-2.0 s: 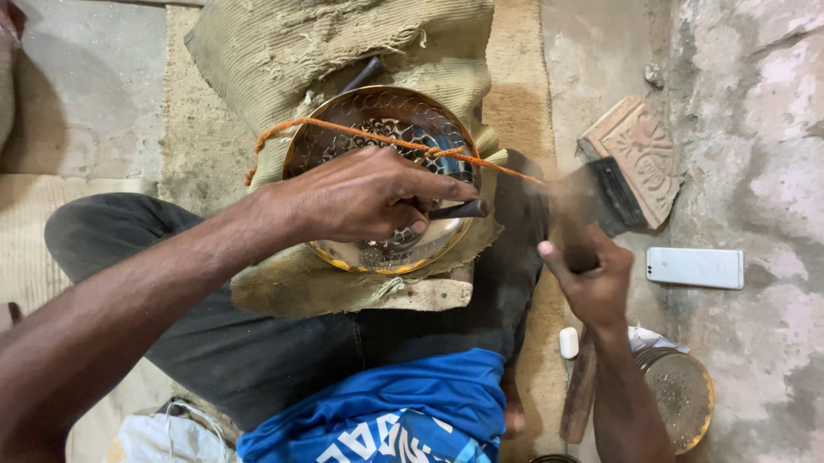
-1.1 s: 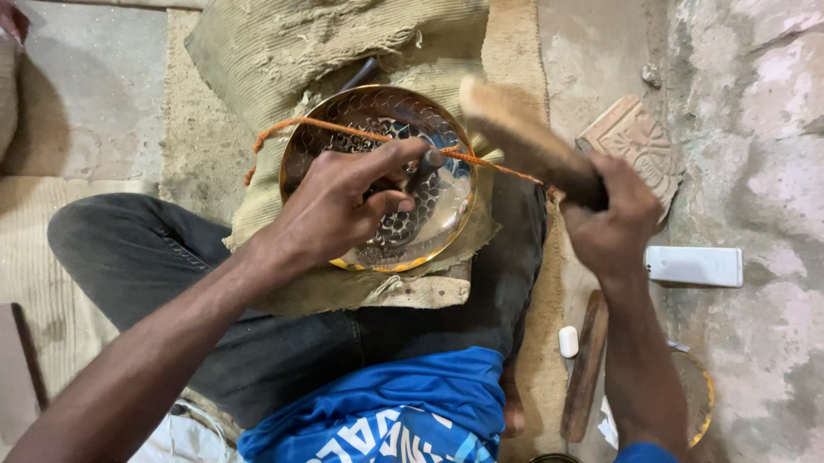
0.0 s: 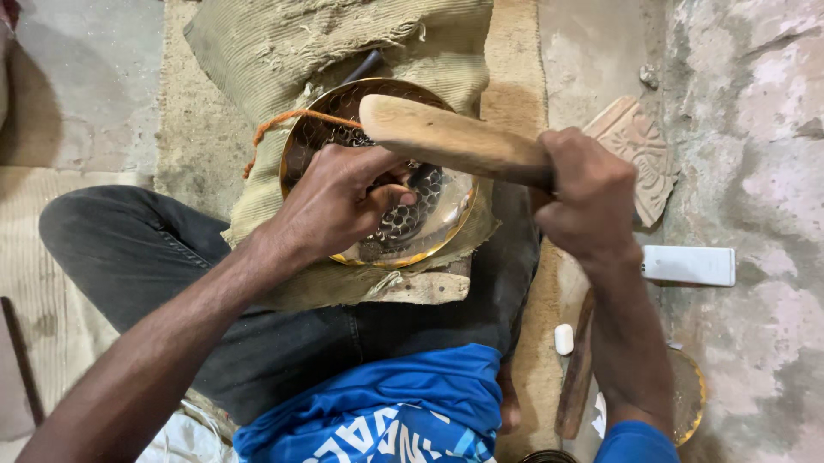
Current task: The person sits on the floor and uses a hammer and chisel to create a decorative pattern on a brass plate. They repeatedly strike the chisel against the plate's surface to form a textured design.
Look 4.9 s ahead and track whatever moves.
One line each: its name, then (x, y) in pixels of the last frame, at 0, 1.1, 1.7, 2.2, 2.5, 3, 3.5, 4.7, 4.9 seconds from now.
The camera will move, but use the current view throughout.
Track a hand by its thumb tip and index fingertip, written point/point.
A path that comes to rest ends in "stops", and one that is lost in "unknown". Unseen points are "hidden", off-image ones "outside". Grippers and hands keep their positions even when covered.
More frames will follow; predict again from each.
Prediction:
flat wooden mallet stick: (463, 141) (461, 127) (534, 75) (420, 114) (471, 73) (435, 116) (576, 165) (517, 180) (526, 186)
dark metal chisel: (407, 174) (401, 165) (389, 158) (393, 159) (396, 157) (399, 156) (449, 175) stops
left hand: (412, 193)/(421, 156) (413, 177)/(421, 129) (367, 183)/(384, 121) (369, 187)/(388, 114) (384, 183)/(394, 124) (383, 180)/(396, 121) (425, 193)/(468, 149) (431, 196)/(477, 153) (428, 194)/(477, 154)
right hand: (536, 167)/(541, 148) (541, 187)/(535, 145) (502, 149)/(513, 91) (539, 149)/(497, 94) (497, 150)/(508, 85) (557, 168)/(531, 113) (528, 221)/(564, 188) (530, 242)/(555, 218) (527, 248)/(554, 220)

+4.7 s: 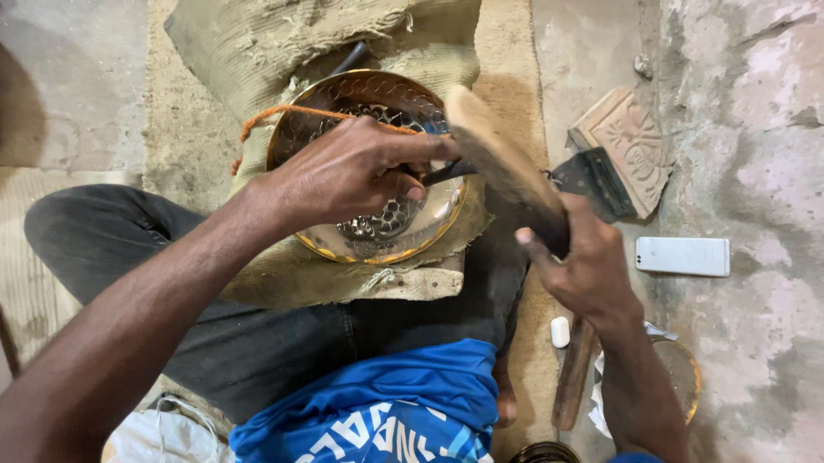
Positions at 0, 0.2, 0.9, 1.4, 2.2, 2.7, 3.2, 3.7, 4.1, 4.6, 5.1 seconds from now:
flat wooden mallet stick: (511, 174) (521, 179) (536, 192) (531, 208) (469, 103) (427, 141) (484, 203) (522, 251) (522, 257) (488, 255) (498, 267)
dark metal chisel: (444, 174) (446, 172) (447, 170) (455, 187) (333, 161) (360, 183) (411, 222) (406, 217) (410, 217) stops
left hand: (424, 191)/(470, 147) (421, 190)/(469, 148) (433, 187)/(481, 149) (421, 184)/(482, 163) (347, 183)/(331, 121) (378, 221)/(374, 153) (377, 236)/(425, 201) (376, 228)/(421, 186) (378, 231)/(426, 190) stops
right hand: (525, 236)/(549, 212) (522, 242)/(549, 214) (536, 253)/(563, 224) (529, 256)/(555, 236) (455, 195)/(477, 183) (446, 245)/(461, 188) (492, 293)/(505, 249) (523, 310)/(514, 285) (518, 317)/(513, 291) (502, 341)/(503, 307) (500, 349)/(500, 312)

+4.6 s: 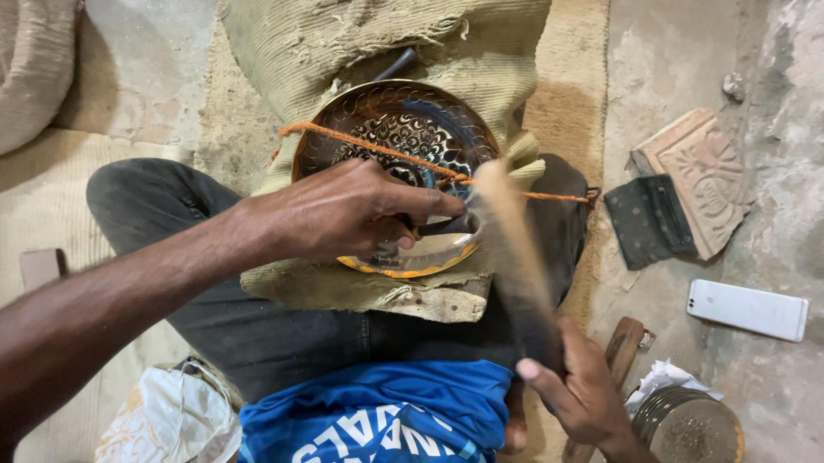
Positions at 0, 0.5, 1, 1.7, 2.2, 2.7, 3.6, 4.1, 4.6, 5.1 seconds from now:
flat wooden mallet stick: (520, 273) (529, 287) (526, 307) (536, 358) (634, 279) (456, 131) (418, 166) (360, 132) (400, 133) (457, 152)
dark metal chisel: (443, 228) (445, 228) (444, 231) (443, 266) (307, 174) (337, 211) (340, 212) (341, 212) (347, 210) (350, 221)
left hand: (408, 240)/(463, 203) (406, 238)/(464, 205) (405, 239)/(465, 211) (422, 250)/(470, 258) (350, 201)/(324, 150) (358, 223)/(326, 193) (369, 225)/(341, 200) (371, 229)/(332, 194) (365, 226)/(337, 193) (361, 229)/(343, 194)
right hand: (521, 365)/(528, 329) (518, 374)/(524, 334) (506, 377)/(514, 354) (480, 408)/(480, 384) (537, 329)/(546, 302) (574, 145)/(565, 96) (560, 116)/(544, 77) (558, 118)/(530, 55) (558, 113)/(553, 75) (567, 113)/(546, 77)

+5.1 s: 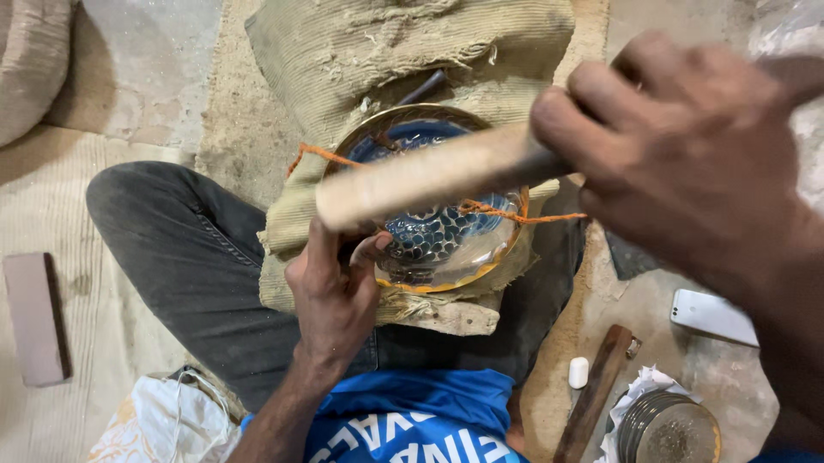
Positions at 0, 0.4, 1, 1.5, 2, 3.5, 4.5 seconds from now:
flat wooden mallet stick: (470, 167) (407, 84) (556, 218) (570, 140) (616, 135) (559, 178) (542, 206)
dark metal chisel: (358, 230) (361, 213) (437, 216) (430, 211) (430, 210) (432, 215) (430, 219)
left hand: (367, 238)/(353, 204) (378, 229)/(350, 195) (418, 240)/(462, 192) (403, 234)/(438, 176) (417, 238)/(438, 175) (413, 243)/(444, 188) (414, 245)/(436, 188)
right hand: (577, 134)/(561, 101) (577, 141)/(556, 105) (551, 289)/(582, 238) (577, 215)/(593, 165) (582, 236)/(584, 197) (542, 262)/(553, 221) (551, 271)/(581, 229)

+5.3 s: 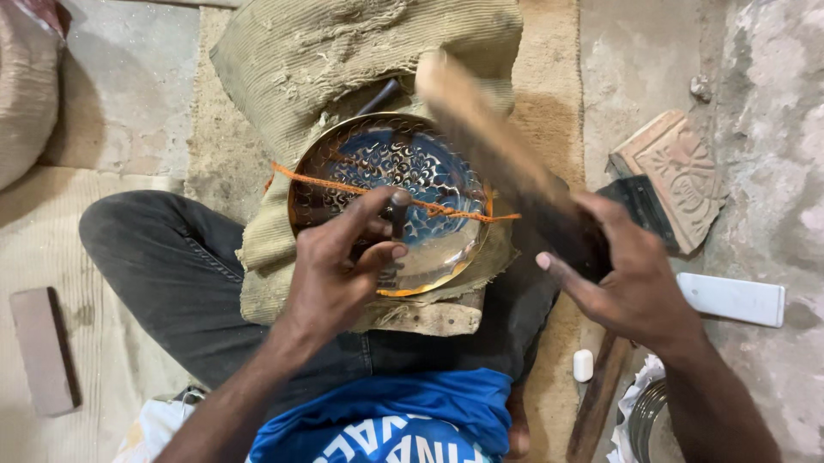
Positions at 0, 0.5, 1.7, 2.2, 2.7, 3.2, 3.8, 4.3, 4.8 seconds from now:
flat wooden mallet stick: (512, 167) (433, 149) (443, 139) (427, 182) (461, 177) (479, 181) (544, 91) (463, 137) (455, 185)
dark metal chisel: (398, 216) (391, 214) (396, 214) (398, 221) (409, 217) (413, 218) (409, 210) (412, 209) (416, 217)
left hand: (406, 246)/(405, 186) (379, 241)/(386, 181) (382, 242)/(391, 183) (394, 240)/(404, 195) (410, 244)/(408, 190) (419, 243)/(428, 192) (395, 239)/(403, 183) (400, 234)/(406, 180) (401, 229)/(421, 196)
right hand: (541, 263)/(564, 195) (527, 241)/(514, 167) (526, 249)/(512, 176) (525, 242)/(510, 178) (539, 258)/(547, 176) (562, 264)/(567, 190) (574, 213)/(575, 149) (562, 242)/(545, 168) (564, 238)/(548, 166)

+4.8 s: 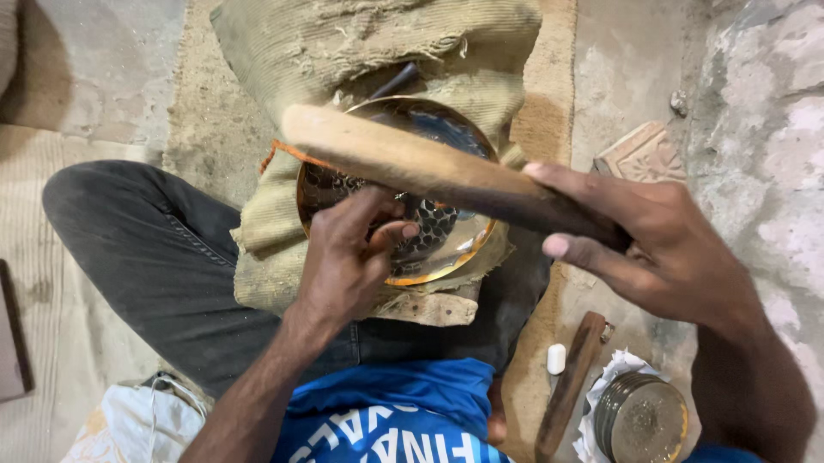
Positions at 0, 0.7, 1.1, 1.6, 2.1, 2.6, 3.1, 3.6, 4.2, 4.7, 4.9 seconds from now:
flat wooden mallet stick: (453, 177) (442, 174) (453, 157) (436, 179) (426, 186) (430, 176) (436, 175) (438, 168) (606, 215) (564, 306) (550, 298)
dark metal chisel: (409, 207) (411, 209) (392, 199) (389, 214) (388, 212) (387, 210) (387, 208) (390, 206) (458, 229) (454, 242) (456, 240)
left hand: (392, 219)/(416, 186) (411, 229)/(408, 207) (401, 222)/(392, 173) (396, 222)/(398, 194) (395, 217)/(383, 187) (397, 218)/(389, 193) (400, 221)/(391, 194) (396, 222)/(384, 166) (432, 240)/(491, 214) (422, 236)/(482, 234) (427, 244)/(483, 232)
right hand: (556, 236)/(545, 165) (551, 247)/(538, 174) (545, 232)/(550, 153) (525, 237)/(497, 165) (509, 234)/(488, 150) (518, 231)/(501, 159) (527, 238)/(507, 161) (527, 236)/(510, 156) (540, 298)/(552, 274) (525, 362)/(519, 332) (519, 362)/(514, 334)

